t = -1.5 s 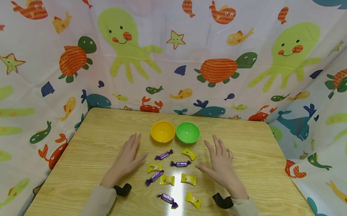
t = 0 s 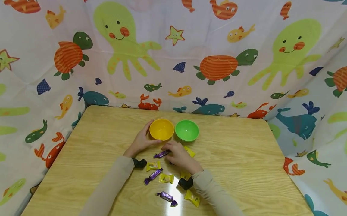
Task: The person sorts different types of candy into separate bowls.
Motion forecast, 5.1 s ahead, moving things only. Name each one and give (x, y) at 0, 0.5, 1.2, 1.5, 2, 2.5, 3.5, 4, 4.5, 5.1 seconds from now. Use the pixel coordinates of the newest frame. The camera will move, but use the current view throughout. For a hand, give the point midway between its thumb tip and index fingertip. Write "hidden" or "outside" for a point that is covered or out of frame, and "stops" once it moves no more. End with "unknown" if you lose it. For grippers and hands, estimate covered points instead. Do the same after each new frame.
purple wrapped candy: (162, 154) (161, 156) (160, 153) (161, 147) (161, 128) (160, 131) stops
right hand: (165, 153) (165, 154) (163, 153) (163, 147) (164, 129) (163, 130) (174, 126) (181, 143) (181, 161) (182, 163)

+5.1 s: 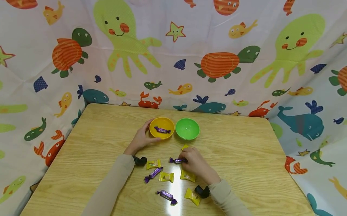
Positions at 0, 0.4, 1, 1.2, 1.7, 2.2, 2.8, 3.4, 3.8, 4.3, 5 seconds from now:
purple wrapped candy: (178, 161) (177, 157) (170, 138) (166, 132) (161, 130) (160, 132) (159, 131) (161, 133) stops
right hand: (183, 161) (181, 157) (172, 139) (167, 133) (163, 131) (162, 134) (161, 132) (158, 144) (157, 165) (157, 172) (157, 172)

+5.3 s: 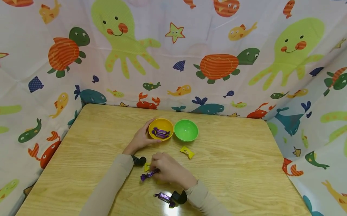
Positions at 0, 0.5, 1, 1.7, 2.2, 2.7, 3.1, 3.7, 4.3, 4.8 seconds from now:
purple wrapped candy: (150, 174) (153, 156) (158, 130) (159, 127) (159, 128) (159, 128) (162, 129) stops
right hand: (154, 173) (158, 154) (162, 131) (164, 127) (166, 127) (165, 128) (164, 127) (165, 144) (168, 187) (171, 199)

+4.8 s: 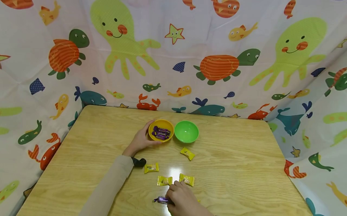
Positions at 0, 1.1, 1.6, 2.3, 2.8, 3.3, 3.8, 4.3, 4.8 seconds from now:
purple wrapped candy: (164, 200) (162, 196) (160, 179) (160, 136) (159, 131) (159, 132) (159, 132) (161, 132) (162, 133)
right hand: (171, 201) (170, 196) (168, 178) (165, 138) (164, 133) (166, 133) (166, 134) (164, 134) (159, 156)

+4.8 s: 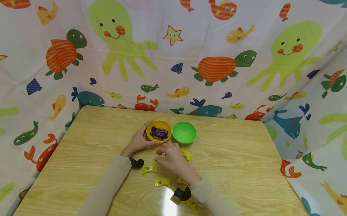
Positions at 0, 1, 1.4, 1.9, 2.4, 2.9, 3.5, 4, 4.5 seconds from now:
yellow wrapped candy: (150, 169) (147, 170) (149, 171) (158, 173) (171, 176) (179, 166) (190, 137) (186, 133) (184, 134)
left hand: (157, 131) (157, 130) (158, 126) (174, 129) (184, 132) (185, 133) stops
right hand: (157, 157) (151, 168) (153, 169) (163, 172) (174, 176) (182, 166) (192, 138) (188, 134) (187, 134)

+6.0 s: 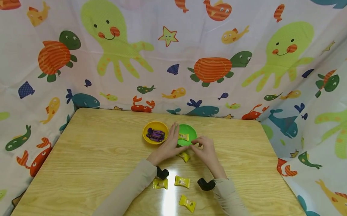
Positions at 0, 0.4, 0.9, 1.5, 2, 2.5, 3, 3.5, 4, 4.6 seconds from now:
yellow wrapped candy: (184, 157) (184, 157) (185, 156) (184, 155) (189, 155) (187, 138) (183, 141) stops
right hand: (191, 144) (189, 154) (185, 155) (185, 156) (191, 155) (190, 139) (186, 142) (185, 141) (178, 155) (170, 181)

